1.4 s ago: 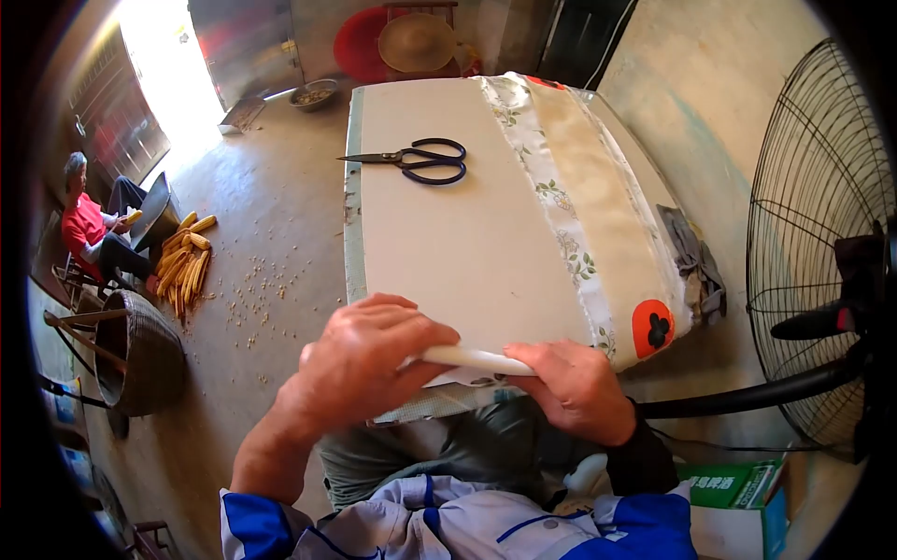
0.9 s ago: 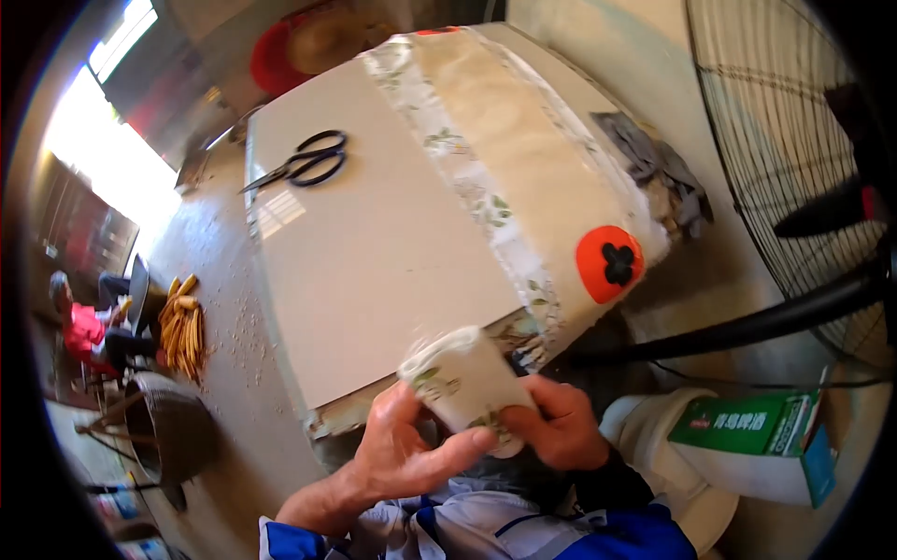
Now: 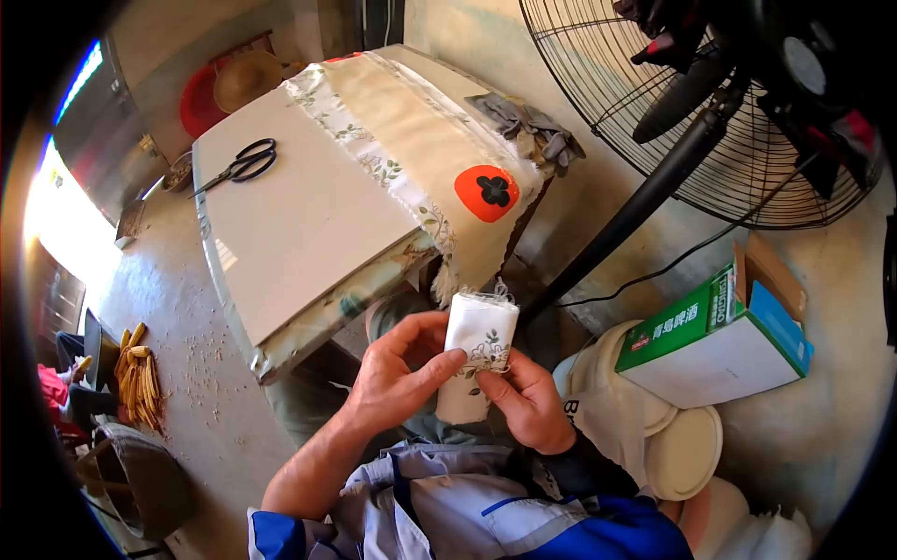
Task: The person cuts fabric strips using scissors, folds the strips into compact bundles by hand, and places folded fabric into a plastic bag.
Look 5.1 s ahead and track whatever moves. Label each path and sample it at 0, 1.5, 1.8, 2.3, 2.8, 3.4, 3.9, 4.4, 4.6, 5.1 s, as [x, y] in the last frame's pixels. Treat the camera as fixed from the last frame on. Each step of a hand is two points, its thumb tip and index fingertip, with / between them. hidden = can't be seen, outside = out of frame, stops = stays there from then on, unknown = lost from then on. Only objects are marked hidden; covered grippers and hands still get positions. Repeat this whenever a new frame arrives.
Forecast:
folded white floral fabric bundle: [475, 356] [646, 456] [634, 497] [605, 474] hidden hidden hidden hidden hidden hidden
left hand: [459, 355]/[448, 317] [440, 426]/[434, 413] [423, 428]/[420, 418] [421, 430]/[419, 419] [421, 428]/[421, 418] [419, 426]/[419, 417] [419, 427]/[419, 419] stops
right hand: [480, 377]/[467, 350] [649, 448]/[659, 435] [632, 488]/[641, 486] [603, 484]/[612, 478] [603, 464]/[598, 457] [593, 467]/[589, 469] [604, 465]/[611, 467] [497, 245]/[509, 224] [491, 233]/[510, 216] [514, 234]/[524, 222]

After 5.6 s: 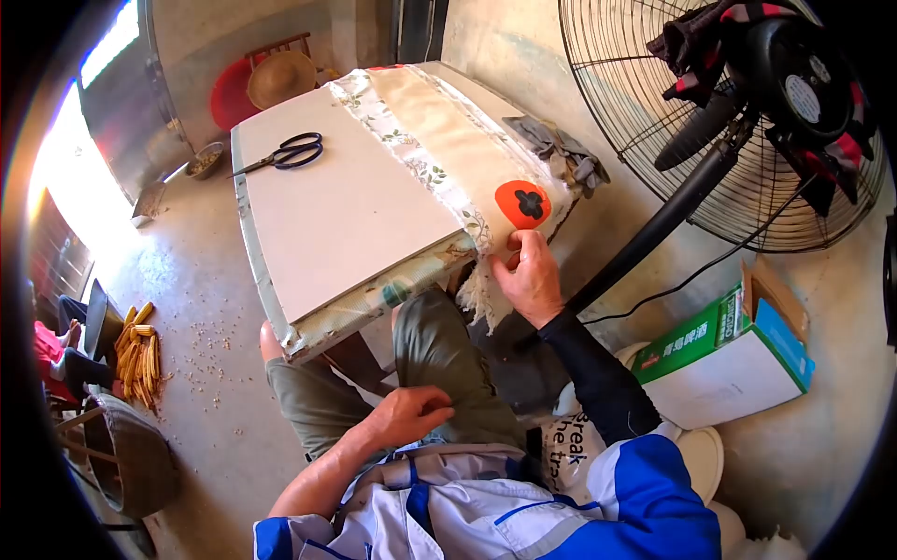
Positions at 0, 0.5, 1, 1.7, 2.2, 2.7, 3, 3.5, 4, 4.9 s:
cream fabric strip with orange persimmon print: [468, 141] [463, 141] [457, 135] [456, 134] [451, 128] [457, 123] [424, 120] [392, 141] [409, 159] [407, 159]
left hand: [448, 415]/[445, 403] [455, 406]/[454, 394] [488, 319]/[486, 289] [468, 247]/[462, 212] [462, 256]/[479, 222] [471, 289]/[488, 263] [457, 245]/[463, 231] [430, 228]/[437, 220] [423, 266]/[433, 254] [437, 310]/[445, 301]
right hand: [493, 257]/[511, 244] [511, 250]/[517, 247] [485, 237]/[500, 219] [501, 206]/[508, 208] [479, 183]/[497, 189] [470, 114]/[488, 120] [430, 141]/[444, 144] [392, 185]/[398, 184] [456, 191]/[454, 202] [396, 111]/[381, 130]

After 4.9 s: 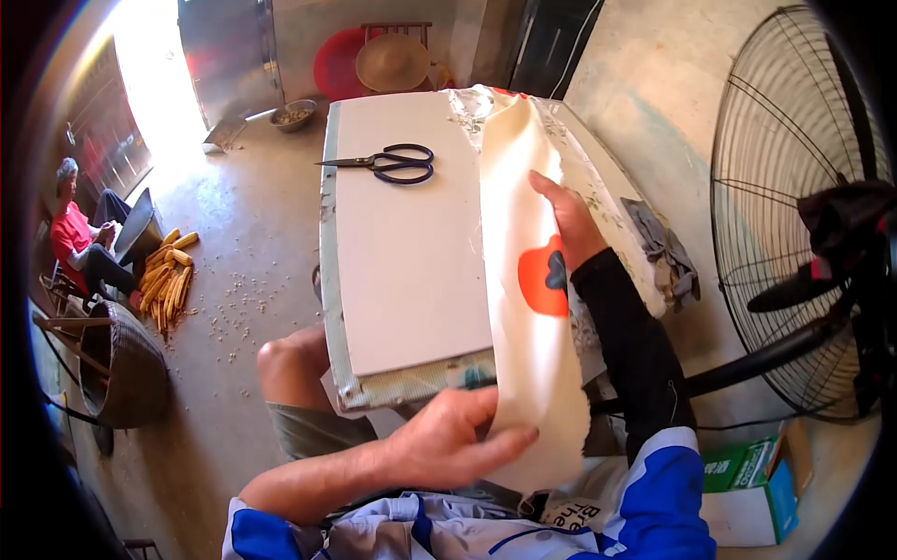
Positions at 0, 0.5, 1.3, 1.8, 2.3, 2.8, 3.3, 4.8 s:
cream fabric strip with orange persimmon print: [521, 217] [466, 157] [404, 131] [393, 136] [359, 86] [390, 129] [374, 146] [380, 207]
black scissors with dark blue handles: [376, 162] [376, 162] [376, 162] [376, 162] [409, 175] [472, 188] [442, 106] [363, 129]
left hand: [530, 438]/[535, 421] [443, 356]/[480, 331] [399, 252]/[420, 235] [412, 283]/[429, 261] [257, 101]/[308, 70] [376, 265]/[393, 255] [400, 306]/[413, 303] [379, 408]/[381, 338]
right hand: [535, 172]/[511, 185] [500, 80]/[493, 86] [410, 81]/[409, 89] [411, 99]/[407, 96] [402, 167]/[402, 151] [508, 203]/[502, 185] [470, 123]/[474, 109] [478, 374]/[454, 329]

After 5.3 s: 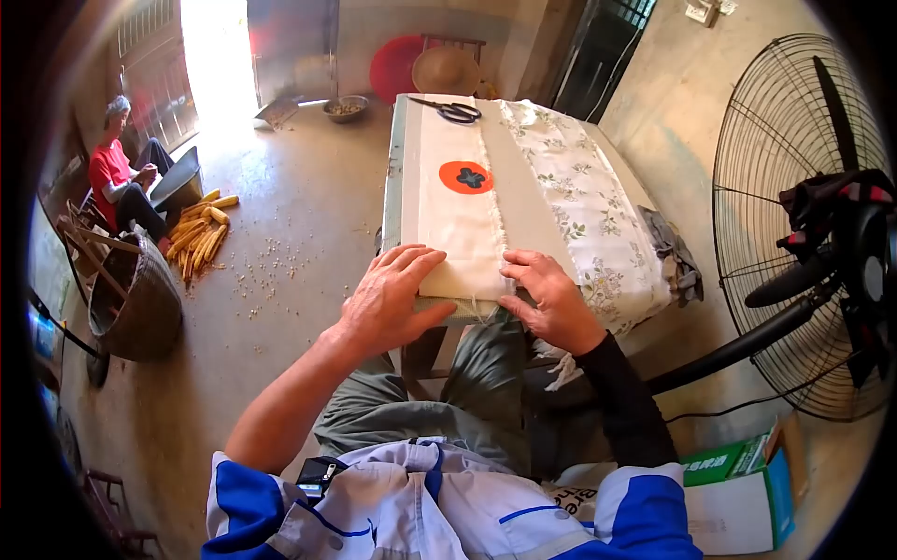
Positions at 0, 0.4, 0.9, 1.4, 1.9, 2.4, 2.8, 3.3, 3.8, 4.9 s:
left hand: [442, 311]/[437, 255] [445, 299]/[441, 250] [440, 258]/[437, 246] [431, 249]/[426, 223] [433, 251]/[419, 215] [431, 264]/[431, 247] [451, 287]/[428, 252] [455, 294]/[431, 248] [451, 297]/[428, 247] [466, 303]/[438, 253]
right hand: [504, 301]/[505, 276] [507, 275]/[511, 269] [489, 270]/[498, 227] [501, 245]/[513, 216] [502, 251]/[521, 220] [501, 251]/[522, 220] [501, 252]/[522, 221] [492, 256]/[505, 226] [459, 325]/[485, 258] [477, 310]/[493, 259]

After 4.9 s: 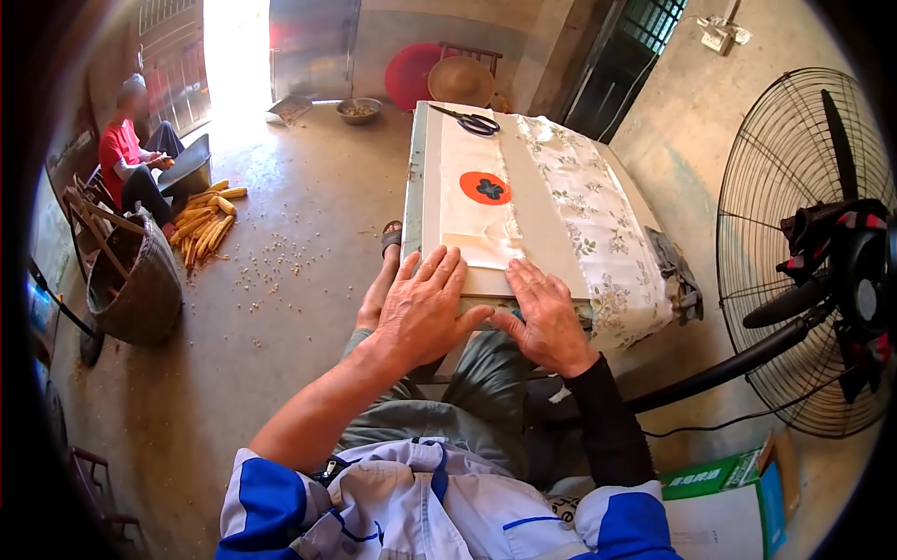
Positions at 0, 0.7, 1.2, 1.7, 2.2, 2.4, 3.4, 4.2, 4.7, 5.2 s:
left hand: [483, 310]/[458, 259] [479, 305]/[460, 262] [472, 277]/[463, 258] [464, 255]/[465, 244] [459, 281]/[462, 266] [457, 279]/[460, 256] [452, 248]/[440, 215] [453, 251]/[435, 212] [455, 253]/[432, 214] [462, 249]/[451, 208]
right hand: [493, 316]/[511, 268] [521, 289]/[506, 264] [516, 271]/[511, 258] [518, 259]/[516, 244] [524, 285]/[519, 271] [527, 279]/[522, 267] [517, 250]/[535, 224] [514, 252]/[530, 232] [446, 283]/[468, 231] [463, 303]/[500, 243]

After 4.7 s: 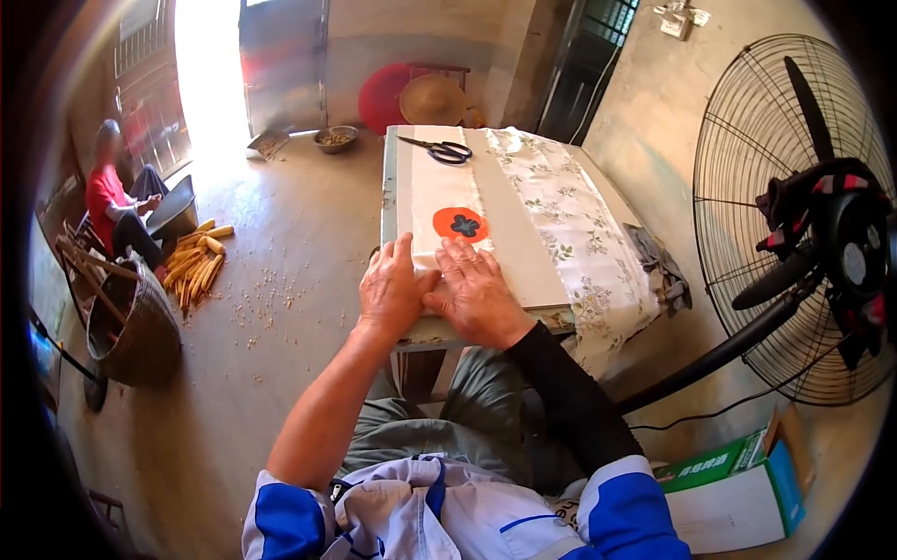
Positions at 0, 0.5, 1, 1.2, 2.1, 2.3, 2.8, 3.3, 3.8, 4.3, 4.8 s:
left hand: [432, 274]/[406, 239] [436, 270]/[421, 232] [499, 294]/[465, 253] [458, 299]/[429, 256] [449, 318]/[434, 266] [466, 316]/[451, 261] [454, 330]/[428, 272] [456, 339]/[432, 275] [505, 296]/[486, 253] [462, 294]/[432, 251] [453, 291]/[439, 255]
right hand: [425, 304]/[442, 251] [445, 322]/[475, 259] [460, 318]/[473, 257] [447, 322]/[473, 260] [458, 353]/[482, 281] [458, 353]/[482, 281] [459, 354]/[484, 283] [433, 299]/[449, 256] [477, 298]/[477, 256] [465, 298]/[478, 256] [472, 278]/[473, 266]

